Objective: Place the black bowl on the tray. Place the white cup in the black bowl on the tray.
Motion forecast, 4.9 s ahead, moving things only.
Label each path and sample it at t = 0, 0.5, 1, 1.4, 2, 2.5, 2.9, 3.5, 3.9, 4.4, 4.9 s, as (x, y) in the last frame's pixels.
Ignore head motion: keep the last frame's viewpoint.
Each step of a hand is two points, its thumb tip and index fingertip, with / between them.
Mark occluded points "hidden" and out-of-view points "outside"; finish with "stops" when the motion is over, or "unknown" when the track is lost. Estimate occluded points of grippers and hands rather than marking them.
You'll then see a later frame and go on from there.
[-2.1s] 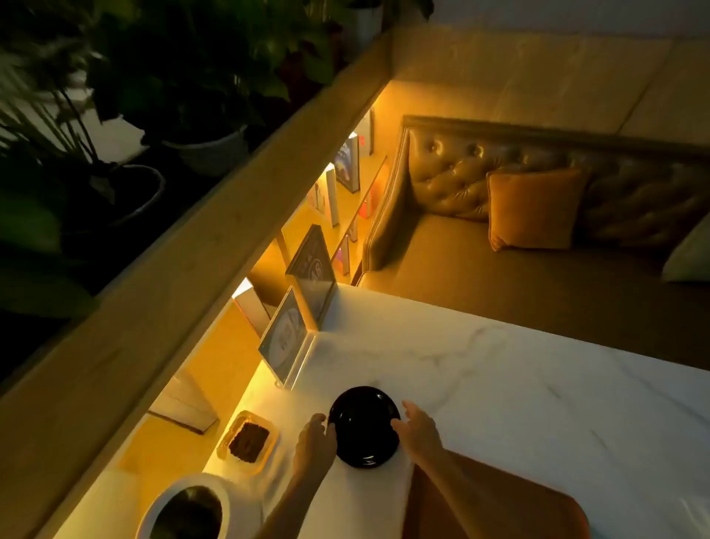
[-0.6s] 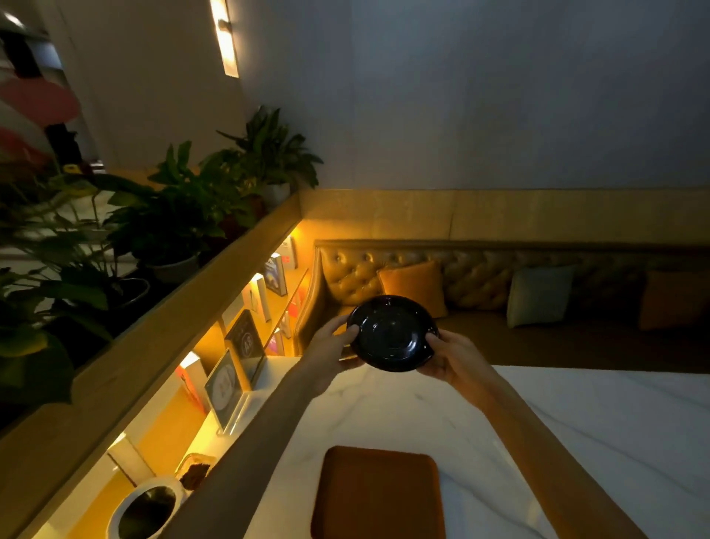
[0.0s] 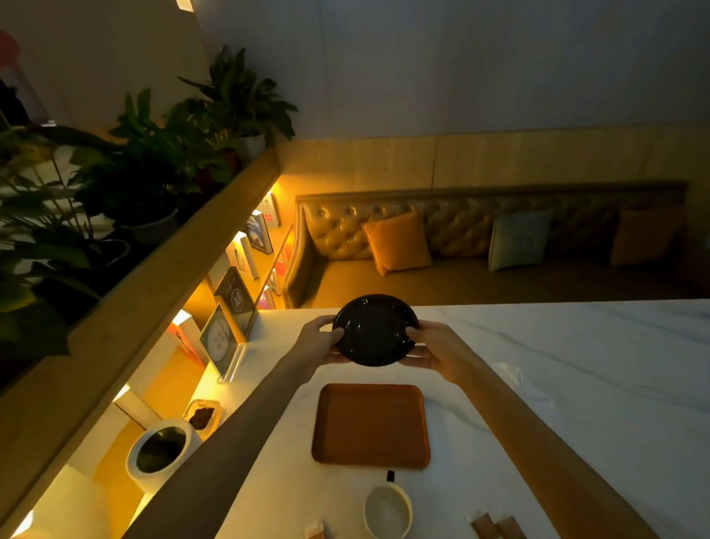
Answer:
black bowl: (375, 329) (351, 384) (354, 427) (354, 434) (354, 440) (354, 442) (353, 443) (350, 422) stops
left hand: (344, 333)/(341, 318) (319, 374)/(318, 364) (327, 413)/(326, 404) (323, 418)/(322, 411) (321, 422)/(321, 418) (318, 424)/(320, 420) (318, 422)/(317, 419) (315, 426)/(307, 419) (319, 470)/(316, 468) (349, 501)/(348, 504) (365, 497)/(362, 492)
right hand: (405, 335)/(398, 323) (367, 381)/(368, 372) (368, 410)/(367, 406) (371, 415)/(370, 410) (370, 415)/(370, 411) (368, 416)/(365, 412) (367, 415)/(369, 411) (390, 428)/(395, 422) (419, 481)/(422, 475) (435, 497)/(438, 495) (409, 507)/(417, 500)

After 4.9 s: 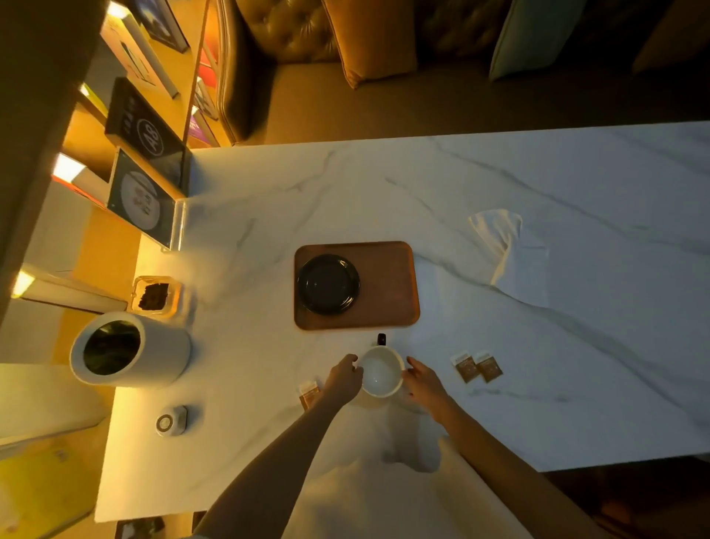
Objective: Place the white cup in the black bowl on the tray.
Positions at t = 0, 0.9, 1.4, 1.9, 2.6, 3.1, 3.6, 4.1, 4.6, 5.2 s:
white cup with black handle: (380, 371) (366, 381) (342, 364) (328, 293) (329, 285) stops
left hand: (360, 367)/(355, 358) (350, 390)/(347, 372) (323, 371)/(320, 354) (310, 297)/(309, 284) (311, 286)/(310, 276) (311, 284)/(310, 280) (311, 283)/(313, 278) (310, 282)/(312, 278) (309, 281)/(308, 279) (281, 319)/(285, 320)
right hand: (404, 370)/(409, 358) (381, 386)/(374, 364) (355, 370)/(356, 347) (342, 296)/(342, 280) (341, 288)/(343, 275) (341, 280)/(343, 277) (342, 277)/(343, 276) (342, 276)/(343, 275) (343, 277)/(346, 276) (376, 317)/(376, 319)

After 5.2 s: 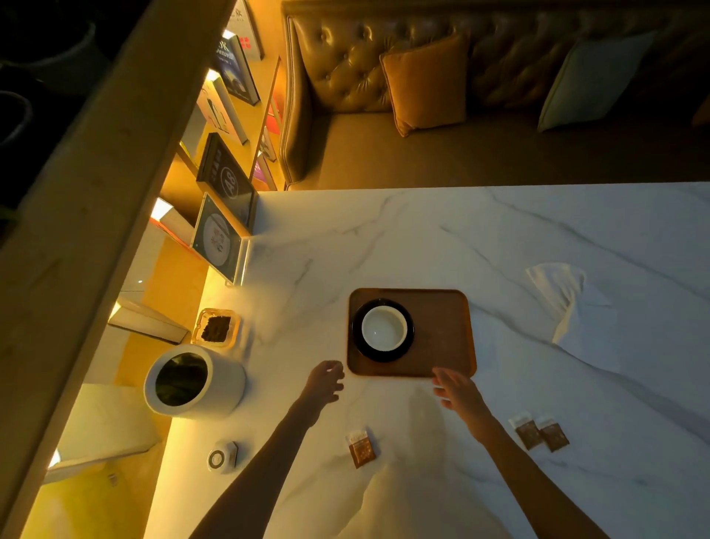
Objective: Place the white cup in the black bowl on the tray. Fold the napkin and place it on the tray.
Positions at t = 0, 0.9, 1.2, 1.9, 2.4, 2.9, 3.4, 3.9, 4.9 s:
white napkin: (572, 309) (572, 309) (572, 309) (570, 305) (569, 313) (537, 208) (441, 188) (357, 236) (327, 217)
left hand: (341, 365)/(343, 366) (397, 396)/(399, 398) (439, 364)/(443, 370) (569, 342)/(548, 329) (575, 287)/(571, 290) (501, 178)/(487, 188) (422, 42)/(439, 61) (289, 117)/(327, 118) (275, 255)/(270, 219)
right hand: (437, 371)/(434, 372) (492, 420)/(488, 420) (557, 391)/(551, 394) (585, 351)/(584, 344) (599, 297)/(597, 287) (649, 173)/(634, 164) (580, 115)/(529, 57) (313, 114)/(317, 90) (202, 48)/(209, 17)

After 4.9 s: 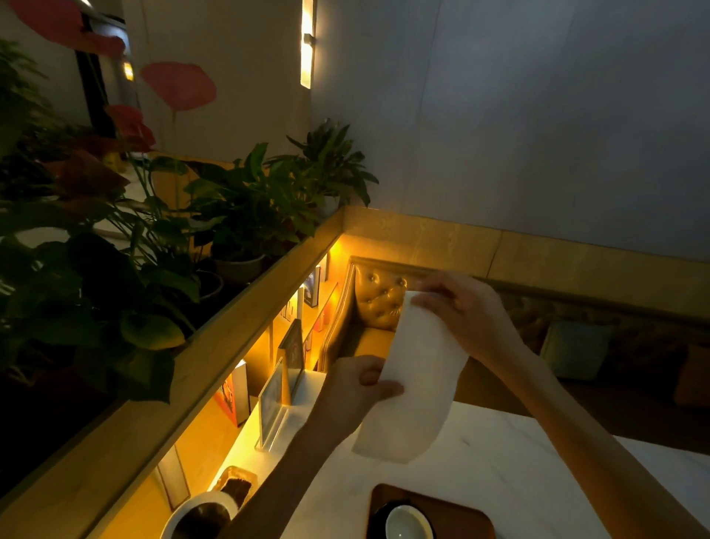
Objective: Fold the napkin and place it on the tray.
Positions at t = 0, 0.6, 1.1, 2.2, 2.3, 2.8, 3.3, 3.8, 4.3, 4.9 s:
white napkin: (416, 378) (426, 376) (430, 374) (495, 351) (515, 346) (585, 362) (581, 367) (580, 373) (591, 357) (538, 401)
left hand: (403, 383)/(402, 365) (397, 391)/(401, 374) (391, 411)/(399, 385) (422, 374)/(419, 375) (434, 350)/(430, 350) (501, 300)/(493, 293) (497, 304)/(490, 300) (586, 338)/(586, 347) (591, 339)/(608, 335) (524, 374)/(511, 363)
right hand: (418, 297)/(418, 289) (418, 296)/(417, 286) (425, 290)/(424, 283) (560, 277)/(562, 269) (608, 288)/(612, 281) outside outside (606, 343)/(605, 348) (598, 345)/(614, 331) (580, 402)/(560, 388)

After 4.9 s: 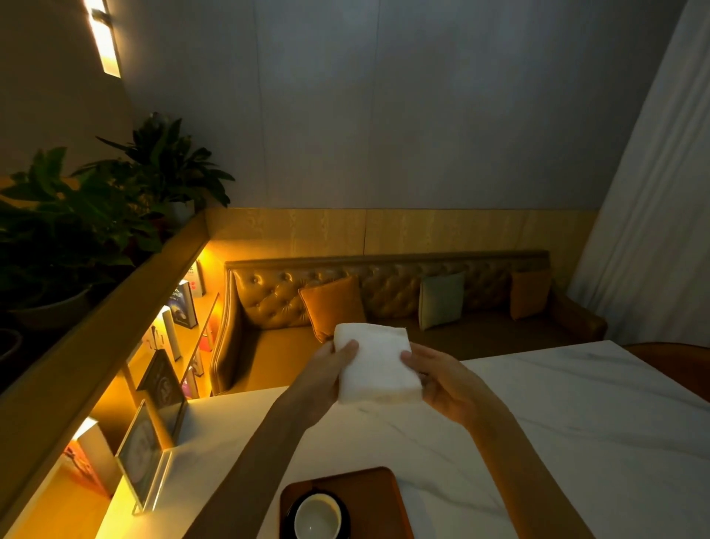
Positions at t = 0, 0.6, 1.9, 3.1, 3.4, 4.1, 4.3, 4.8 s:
white napkin: (376, 362) (383, 355) (358, 371) (367, 480) (378, 519) outside stops
left hand: (359, 343)/(354, 335) (341, 348)/(354, 330) (328, 352)/(332, 348) (335, 459)/(340, 464) (351, 501)/(355, 500) (364, 530)/(356, 529) outside/(353, 530) outside
right hand: (403, 353)/(393, 344) (420, 344)/(411, 323) (381, 363)/(385, 345) (390, 458)/(384, 456) (398, 494)/(395, 492) (402, 527)/(400, 522) (405, 524)/(405, 515) outside

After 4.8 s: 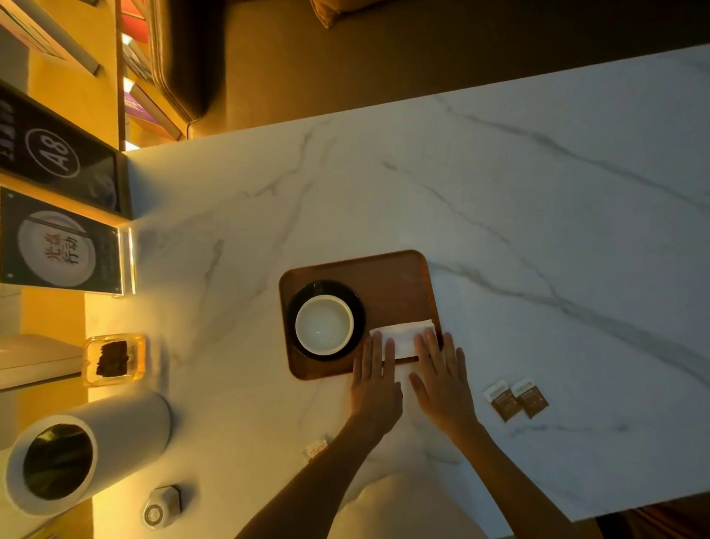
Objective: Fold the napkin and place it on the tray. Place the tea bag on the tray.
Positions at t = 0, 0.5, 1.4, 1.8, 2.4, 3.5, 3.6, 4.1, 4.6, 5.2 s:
brown tea bag packet: (316, 449) (317, 450) (319, 453) (323, 476) (414, 423) (478, 409) (480, 410) (501, 406) (470, 408) (412, 438)
brown tea bag packet: (530, 398) (530, 398) (530, 398) (530, 398) (530, 398) (500, 404) (508, 409) hidden hidden hidden
left hand: (401, 378)/(386, 338) (397, 383)/(390, 344) (296, 490)/(298, 468) (304, 510)/(301, 498) (432, 445)/(436, 437) (505, 419)/(509, 422) (503, 421)/(507, 427) (517, 420)/(524, 416) (508, 439)/(528, 446) (417, 477)/(420, 458)
right hand: (413, 373)/(425, 339) (416, 364)/(421, 337) (310, 482)/(316, 469) (316, 490)/(323, 480) (483, 419)/(475, 406) (502, 420)/(511, 401) (505, 426)/(513, 407) (533, 417)/(518, 392) (499, 443)/(489, 412) (440, 463)/(427, 454)

